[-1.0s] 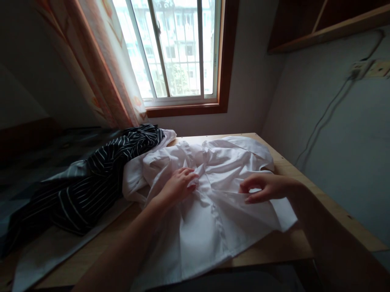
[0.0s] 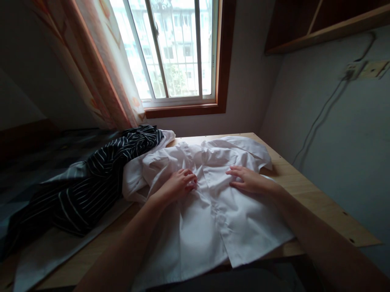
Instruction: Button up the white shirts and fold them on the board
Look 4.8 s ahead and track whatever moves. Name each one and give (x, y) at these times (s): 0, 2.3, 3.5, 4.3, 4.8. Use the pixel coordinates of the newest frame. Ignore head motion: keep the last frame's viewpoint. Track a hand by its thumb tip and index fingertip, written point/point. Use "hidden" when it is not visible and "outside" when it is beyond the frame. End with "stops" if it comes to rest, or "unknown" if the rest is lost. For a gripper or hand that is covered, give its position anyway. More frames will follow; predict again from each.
white button-up shirt: (213, 199) (222, 219) (221, 220) (219, 220) (217, 214)
left hand: (195, 185)/(197, 184) (208, 202)/(203, 198) (199, 167)/(193, 174) (189, 154)/(188, 161) (167, 148)/(169, 148)
right hand: (230, 184)/(225, 174) (226, 170)/(228, 173) (222, 170)/(230, 176) (225, 150)/(227, 159) (243, 137)/(236, 142)

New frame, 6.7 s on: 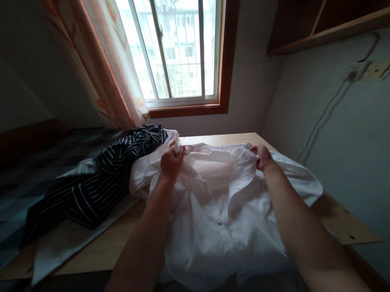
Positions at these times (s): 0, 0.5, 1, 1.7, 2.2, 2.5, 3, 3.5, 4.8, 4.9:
left hand: (184, 147)/(181, 156) (165, 143)/(167, 146) (166, 141)/(167, 145) (173, 145)/(172, 149) unknown

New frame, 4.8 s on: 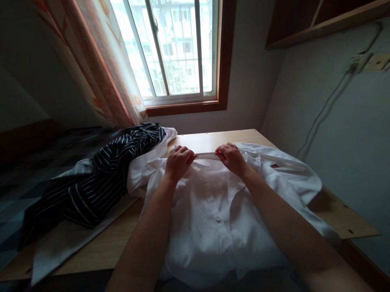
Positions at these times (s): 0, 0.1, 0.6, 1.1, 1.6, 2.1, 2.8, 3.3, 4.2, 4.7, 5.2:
left hand: (197, 156)/(192, 158) (196, 156)/(190, 158) (186, 150)/(182, 154) (178, 148)/(180, 145) (207, 159)/(208, 159) (202, 156)/(201, 160) (190, 152)/(189, 157) (187, 153)/(187, 155) (213, 160)/(215, 158) (212, 160)/(211, 162) (209, 160)/(208, 163)
right hand: (216, 153)/(216, 155) (216, 153)/(216, 155) (223, 150)/(223, 152) (220, 150)/(222, 154) (210, 158)/(212, 160) (217, 157)/(220, 159) (229, 151)/(225, 151) (222, 154)/(221, 155) (219, 156)/(217, 156) (220, 157)/(221, 158) (231, 155)/(232, 156)

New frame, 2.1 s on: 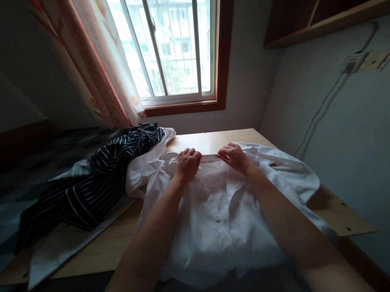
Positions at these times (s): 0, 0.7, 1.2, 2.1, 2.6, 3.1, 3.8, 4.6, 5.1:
left hand: (201, 156)/(200, 160) (189, 152)/(188, 157) (186, 153)/(186, 155) (212, 159)/(214, 158) (212, 160)/(211, 162) (208, 159)/(207, 163) (211, 161)/(208, 165) (199, 153)/(195, 156) (188, 149)/(184, 153)
right hand: (216, 156)/(220, 158) (228, 150)/(225, 150) (221, 154)/(221, 155) (218, 156)/(216, 156) (219, 156)/(220, 158) (231, 154)/(231, 156) (246, 145)/(247, 150) (264, 136)/(266, 142) (274, 133)/(275, 140)

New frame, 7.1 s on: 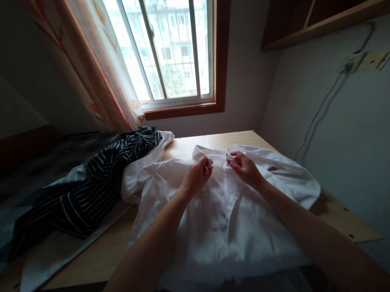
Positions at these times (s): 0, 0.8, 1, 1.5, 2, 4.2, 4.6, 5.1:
left hand: (211, 167)/(208, 169) (220, 178)/(222, 179) (217, 173)/(216, 178) (188, 166)/(189, 166) (193, 171)/(185, 176) unknown
right hand: (228, 160)/(228, 157) (221, 169)/(220, 170) (221, 166)/(220, 167) (226, 163)/(227, 167) (229, 162)/(230, 166) (233, 162)/(231, 150) (238, 158)/(238, 148) (238, 157)/(239, 148)

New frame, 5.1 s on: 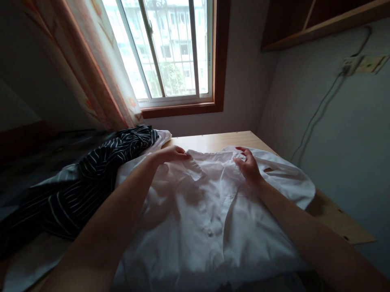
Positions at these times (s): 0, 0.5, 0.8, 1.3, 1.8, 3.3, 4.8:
left hand: (192, 157)/(184, 160) (187, 140)/(182, 144) (187, 135)/(183, 137) (189, 138)/(181, 138) (191, 147)/(183, 150) (194, 169)/(188, 163) (193, 170)/(191, 167)
right hand: (235, 158)/(236, 149) (232, 154)/(234, 156) (235, 152)/(238, 157) (241, 149)/(244, 154) (236, 153)/(241, 157) (222, 161)/(218, 161) (234, 155)/(229, 151)

